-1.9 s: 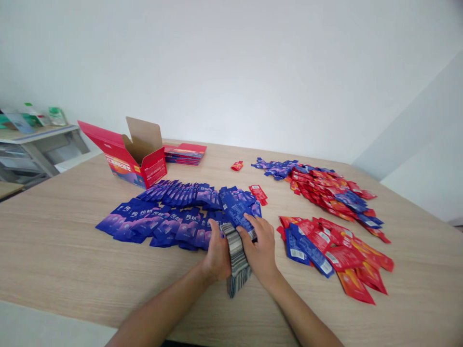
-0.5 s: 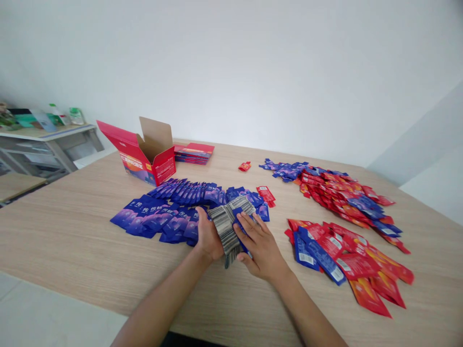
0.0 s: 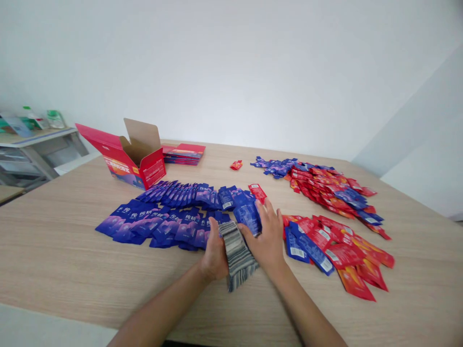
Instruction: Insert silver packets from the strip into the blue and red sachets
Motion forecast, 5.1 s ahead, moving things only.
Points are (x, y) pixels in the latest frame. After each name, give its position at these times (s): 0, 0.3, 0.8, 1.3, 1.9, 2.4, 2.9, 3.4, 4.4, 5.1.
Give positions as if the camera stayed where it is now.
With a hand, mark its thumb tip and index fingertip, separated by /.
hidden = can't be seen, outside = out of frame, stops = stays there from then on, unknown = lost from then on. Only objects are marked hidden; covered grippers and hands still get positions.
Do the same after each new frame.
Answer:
grey striped cloth: (237, 255) (240, 252) (230, 253) (223, 227) (238, 244) (226, 242) (240, 255) (219, 225) (223, 222) (230, 237)
blue sachet: (250, 219) (255, 214) (227, 219) (217, 222) (217, 226) (227, 232) (247, 217) (236, 221) (223, 236) (265, 212)
left hand: (215, 218)/(252, 222) (216, 218)/(252, 222) (210, 213)/(240, 209) (190, 208)/(223, 201) (206, 217)/(232, 214) (200, 210)/(236, 208) (217, 219)/(255, 221) (191, 208)/(228, 203) (190, 207)/(224, 202) (204, 208)/(235, 207)
right hand: (241, 223)/(251, 205) (246, 218)/(258, 207) (225, 251)/(226, 219) (230, 244)/(225, 224) (228, 246)/(223, 226) (233, 242)/(230, 237) (246, 224)/(247, 211) (237, 232)/(234, 222) (229, 260)/(218, 233) (289, 209)/(266, 201)

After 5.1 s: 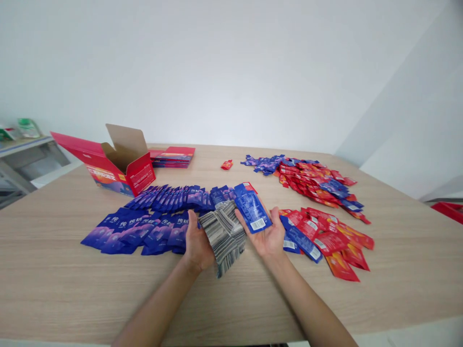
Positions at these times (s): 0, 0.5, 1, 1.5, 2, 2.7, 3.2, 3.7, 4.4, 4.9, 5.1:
grey striped cloth: (223, 237) (224, 235) (225, 247) (228, 250) (217, 238) (254, 260) (261, 280) (254, 263) (224, 233) (233, 241) (239, 253)
blue sachet: (252, 209) (255, 209) (236, 216) (232, 211) (226, 215) (255, 212) (233, 227) (229, 228) hidden hidden hidden
blue sachet: (302, 241) (302, 241) (302, 241) (302, 241) (302, 241) (302, 241) (302, 241) (302, 241) (286, 220) (274, 231) (266, 239)
left hand: (195, 210)/(226, 207) (196, 210)/(228, 208) (202, 214)/(240, 215) (205, 214)/(246, 215) (187, 212)/(223, 204) (241, 252)/(263, 251) (245, 250)/(261, 268) (231, 230)/(257, 247) (200, 209)/(221, 210) (216, 216)/(236, 219) (228, 223)/(251, 232)
right hand: (276, 204)/(255, 198) (270, 204)/(256, 199) (233, 225)/(237, 205) (235, 226)/(227, 216) (233, 230)/(223, 222) (255, 206)/(250, 205) (235, 223)/(231, 213) (257, 211)/(256, 212) (279, 222)/(291, 213) unknown

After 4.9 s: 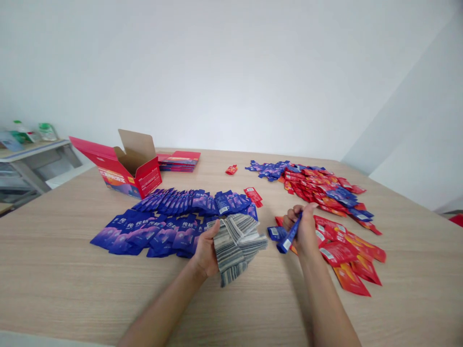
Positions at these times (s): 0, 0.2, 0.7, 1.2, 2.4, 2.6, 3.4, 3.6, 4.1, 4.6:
grey striped cloth: (237, 247) (244, 259) (236, 263) (226, 257) (228, 251) (236, 262) (229, 256) (229, 254) (221, 244) (221, 248)
blue sachet: (280, 237) (270, 245) (239, 233) (227, 231) (232, 232) (236, 224) (229, 250) (229, 249) (230, 237) (232, 224)
left hand: (221, 220)/(241, 224) (233, 228)/(255, 238) (224, 223)/(244, 224) (218, 220)/(237, 217) (225, 227)/(241, 223) (230, 232)/(246, 225) (216, 222)/(242, 224) (215, 223)/(242, 223) (202, 216)/(227, 217) (205, 216)/(231, 214)

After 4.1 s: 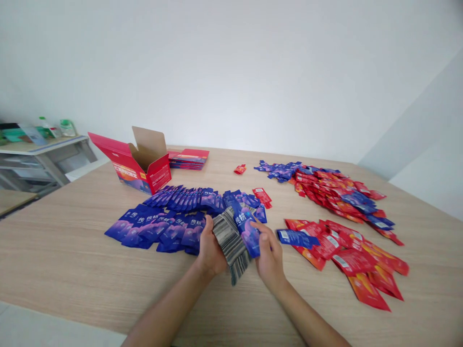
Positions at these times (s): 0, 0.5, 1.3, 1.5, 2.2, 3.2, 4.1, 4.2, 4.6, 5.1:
grey striped cloth: (231, 244) (231, 247) (230, 227) (239, 255) (229, 227) (220, 230) (228, 232) stops
blue sachet: (244, 237) (245, 225) (234, 250) (241, 248) (235, 247) (235, 242) (268, 214) stops
left hand: (212, 214)/(237, 217) (215, 214)/(241, 214) (209, 212)/(236, 212) (224, 220)/(253, 223) (210, 211)/(235, 212) (201, 209)/(226, 206) (205, 208)/(230, 209) (207, 209)/(232, 210) stops

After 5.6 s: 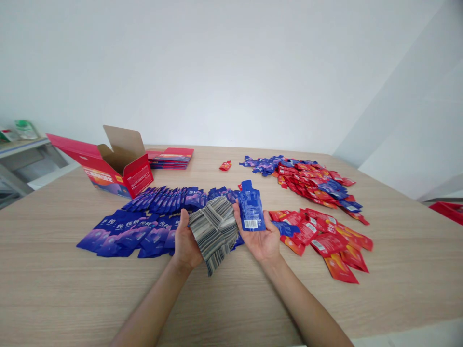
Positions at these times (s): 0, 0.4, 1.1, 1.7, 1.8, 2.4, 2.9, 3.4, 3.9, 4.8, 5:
grey striped cloth: (213, 231) (215, 234) (225, 243) (217, 230) (215, 229) (179, 210) (180, 212) (194, 215) (229, 249) (220, 261) (218, 253)
blue sachet: (250, 207) (246, 210) (246, 206) (253, 203) (254, 203) (226, 224) (213, 231) (230, 229) hidden hidden hidden
blue sachet: (286, 228) (286, 228) (286, 228) (286, 228) (286, 228) (286, 228) (286, 228) (278, 228) (275, 203) (217, 236) (217, 239)
left hand: (188, 209)/(216, 209) (191, 210)/(220, 209) (212, 219)/(235, 217) (191, 211)/(214, 209) (189, 210)/(212, 207) (143, 208)/(173, 192) (149, 206)/(172, 192) (171, 205)/(185, 200) (208, 214)/(234, 220) (222, 224)/(236, 220) (222, 226)/(232, 218)
right hand: (263, 208)/(248, 201) (250, 214)/(248, 200) (237, 218)/(256, 197) (251, 208)/(257, 198) (250, 209)/(257, 201) (224, 224)/(225, 217) (218, 233)/(217, 226) (260, 235)/(263, 219) (274, 205)/(273, 202) (216, 263)/(224, 217) (215, 267)/(221, 220)

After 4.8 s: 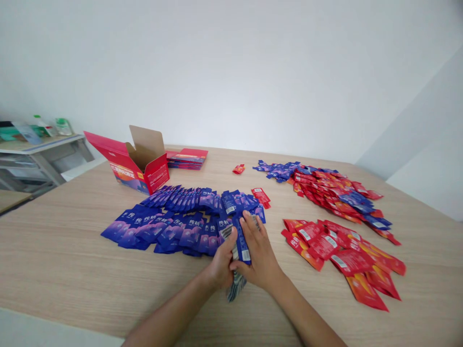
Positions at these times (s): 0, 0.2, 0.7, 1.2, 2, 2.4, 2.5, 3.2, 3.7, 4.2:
grey striped cloth: (235, 265) (232, 256) (226, 224) (233, 233) (220, 229) (222, 232) (223, 232) (233, 239) (237, 258) (227, 244)
blue sachet: (243, 240) (241, 243) (228, 245) (234, 241) (233, 241) (246, 222) (250, 220) (254, 216) (236, 228) (237, 229)
left hand: (238, 227)/(252, 225) (238, 229)/(247, 223) (225, 220)/(232, 221) (216, 221)/(242, 223) (199, 210)/(226, 206) (204, 210)/(226, 209) (205, 210)/(227, 209) (220, 216)/(242, 217) (230, 222)/(251, 218) (213, 213)/(237, 211)
right hand: (231, 267)/(241, 220) (229, 270)/(238, 224) (226, 280)/(225, 235) (232, 285)/(234, 235) (255, 262)/(234, 235) (266, 217)/(253, 215) (263, 219)/(255, 215) (272, 221)/(258, 212) (245, 262)/(238, 227) (235, 243)/(233, 227)

